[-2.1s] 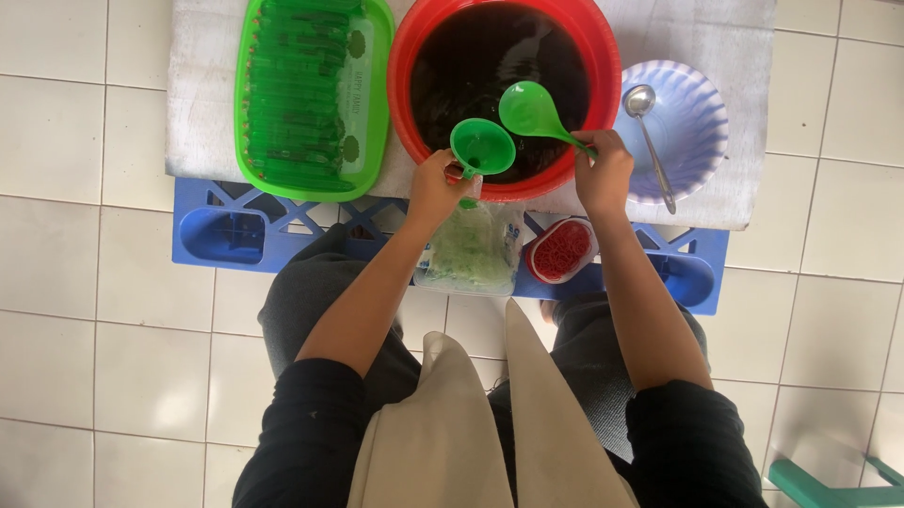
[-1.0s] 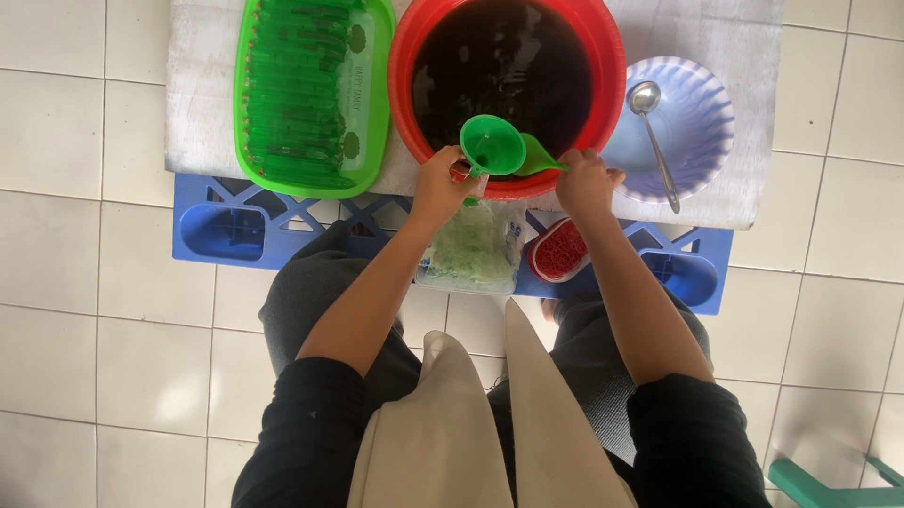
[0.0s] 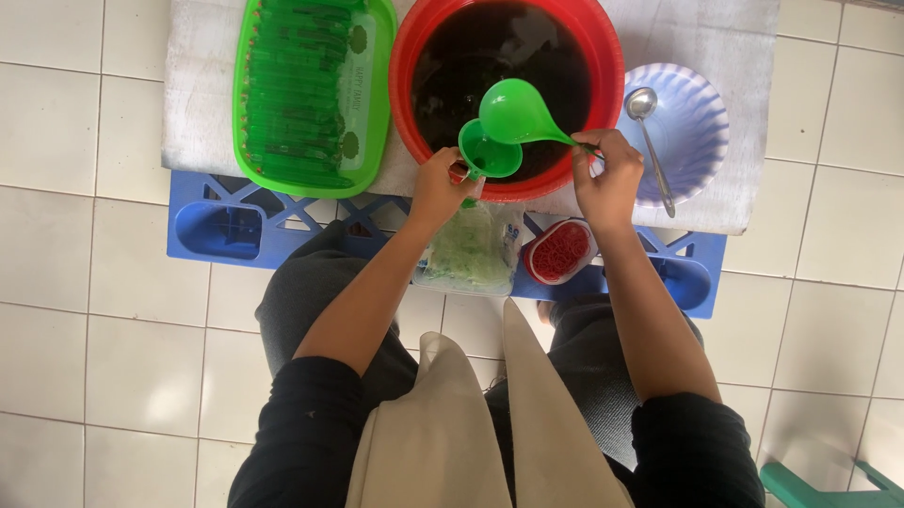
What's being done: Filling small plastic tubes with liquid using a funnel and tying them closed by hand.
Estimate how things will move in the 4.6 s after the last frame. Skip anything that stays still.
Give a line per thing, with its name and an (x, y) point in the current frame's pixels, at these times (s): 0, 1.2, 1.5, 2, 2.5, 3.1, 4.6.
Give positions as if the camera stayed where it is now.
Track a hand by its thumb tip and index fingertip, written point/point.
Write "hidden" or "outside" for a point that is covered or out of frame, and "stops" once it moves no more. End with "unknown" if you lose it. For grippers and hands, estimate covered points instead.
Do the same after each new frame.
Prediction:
green plastic ladle: (530, 120) (526, 157) (526, 123) (532, 124) (564, 108) (527, 160) (540, 148)
right hand: (581, 149)/(573, 141) (556, 170)/(550, 166) (565, 149)/(558, 142) (585, 154)/(574, 146) (607, 142)/(602, 137) (556, 173)/(552, 169) (570, 169)/(569, 163)

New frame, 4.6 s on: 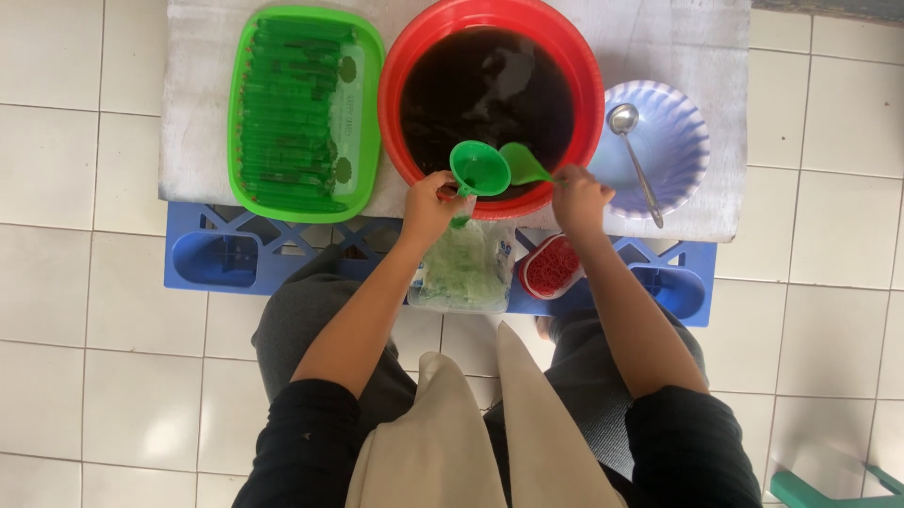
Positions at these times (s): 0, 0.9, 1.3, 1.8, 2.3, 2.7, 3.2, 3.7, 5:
green plastic ladle: (528, 167) (521, 126) (503, 162) (516, 146) (511, 173) (527, 133) (509, 171) (507, 156) (527, 135)
left hand: (470, 195)/(467, 183) (462, 194)/(459, 179) (471, 195)/(464, 180) (470, 197)/(464, 180) (463, 197)/(458, 182) (468, 195)/(461, 182) (472, 198)/(469, 182) (463, 192)/(445, 164) (465, 197)/(453, 171)
right hand: (558, 186)/(557, 180) (563, 161)/(557, 152) (555, 184)/(546, 179) (551, 173)/(548, 167) (540, 186)/(536, 183) (567, 162)/(563, 154) (561, 193)/(552, 187) (557, 184)/(549, 181) (574, 162)/(571, 152)

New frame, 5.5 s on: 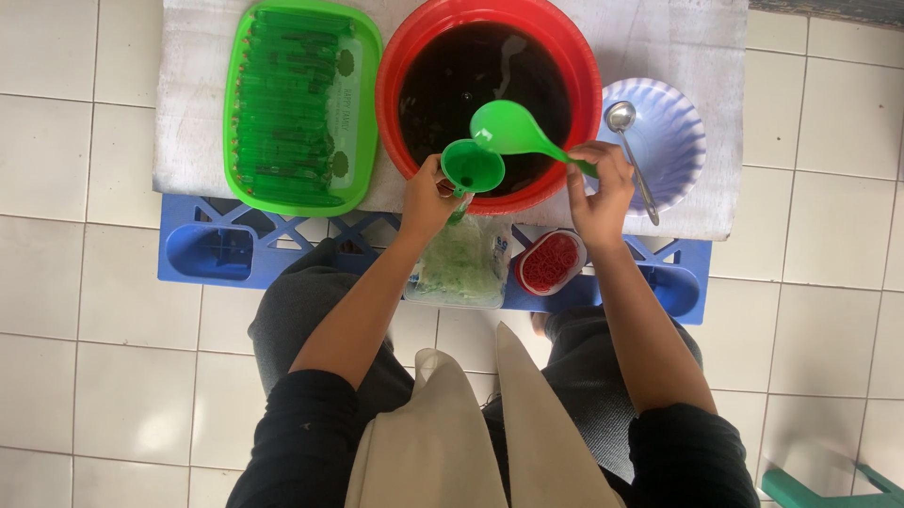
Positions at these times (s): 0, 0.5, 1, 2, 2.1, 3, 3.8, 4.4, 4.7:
green plastic ladle: (521, 135) (523, 169) (511, 147) (531, 128) (539, 123) (513, 137) (508, 152) (532, 169) (515, 173)
right hand: (574, 161)/(568, 156) (556, 184)/(554, 174) (551, 167)/(548, 158) (582, 161)/(576, 154) (581, 160)/(576, 152) (556, 162)/(549, 155) (565, 177)/(557, 178) (569, 183)/(561, 180) (549, 185)/(543, 182)

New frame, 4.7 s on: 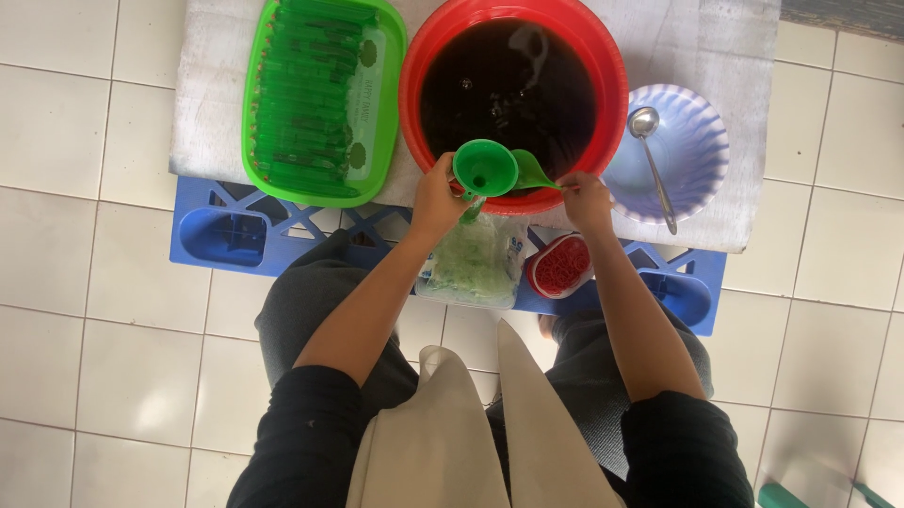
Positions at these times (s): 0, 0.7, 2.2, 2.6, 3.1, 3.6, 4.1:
green plastic ladle: (531, 174) (535, 138) (527, 164) (535, 129) (534, 142) (531, 184) (523, 181)
right hand: (565, 188)/(559, 184) (587, 176)/(579, 167) (561, 183)/(553, 180) (586, 171)/(576, 161) (588, 174)/(584, 166) (568, 196)/(561, 189) (559, 192)/(551, 186)

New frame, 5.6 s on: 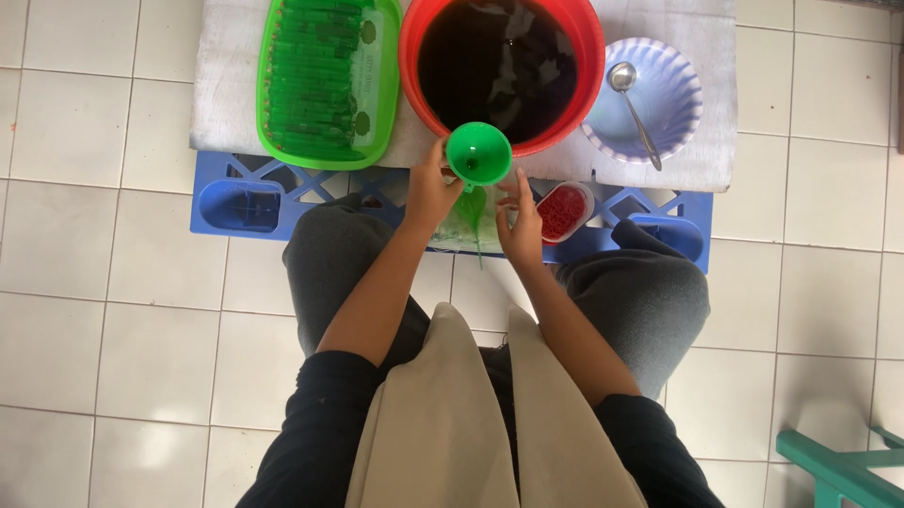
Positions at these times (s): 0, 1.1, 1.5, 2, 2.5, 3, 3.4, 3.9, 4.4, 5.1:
green plastic funnel: (477, 154) (475, 190) stops
clear plastic tube: (468, 189) (467, 176) (486, 168) (501, 161) (499, 162) (483, 174) (484, 169) (500, 118) (512, 104) (514, 100)
left hand: (470, 168)/(456, 138) (467, 162)/(473, 152) (487, 154)/(496, 147) (502, 148)/(508, 143) (496, 148)/(502, 143) (480, 160)/(488, 156) (487, 156)/(498, 148) (508, 87)/(516, 75) (507, 89)/(506, 52) (521, 82)/(529, 69)
right hand: (503, 208)/(523, 169) (528, 205)/(533, 191) (549, 223)/(551, 211) (546, 210)/(545, 201) (562, 203)/(567, 199) (570, 199)/(569, 194) (536, 147)/(522, 144) (507, 110)/(506, 105) (521, 88)/(522, 85) (516, 87)/(516, 83)

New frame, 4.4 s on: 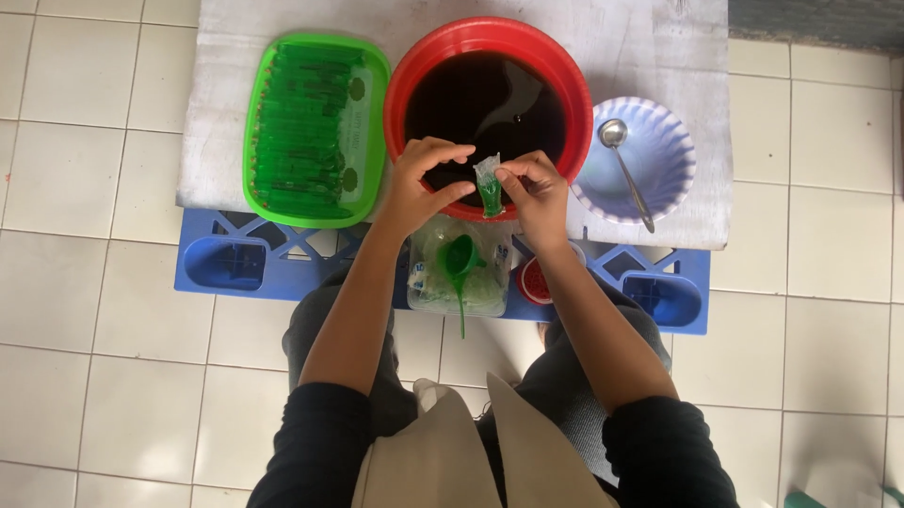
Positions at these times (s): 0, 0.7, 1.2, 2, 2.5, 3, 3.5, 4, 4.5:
clear plastic tube: (489, 188) (489, 187) (483, 168) (477, 195) (464, 171) (463, 173) (468, 179) (474, 183) (484, 172)
left hand: (478, 184)/(476, 149) (494, 173)/(502, 161) (493, 152)/(501, 154) (488, 157)/(493, 151) (465, 117)/(460, 92) (458, 108)/(449, 89) (460, 110)/(450, 87) (466, 120)/(458, 100) (470, 123)/(465, 100)
right hand: (498, 172)/(498, 169) (492, 171)/(492, 167) (501, 191)/(494, 186) (471, 196)/(457, 221) (468, 226)/(470, 209) (457, 238)/(466, 217) (480, 209)/(464, 213) (485, 202)/(472, 211) (475, 214)/(519, 210)

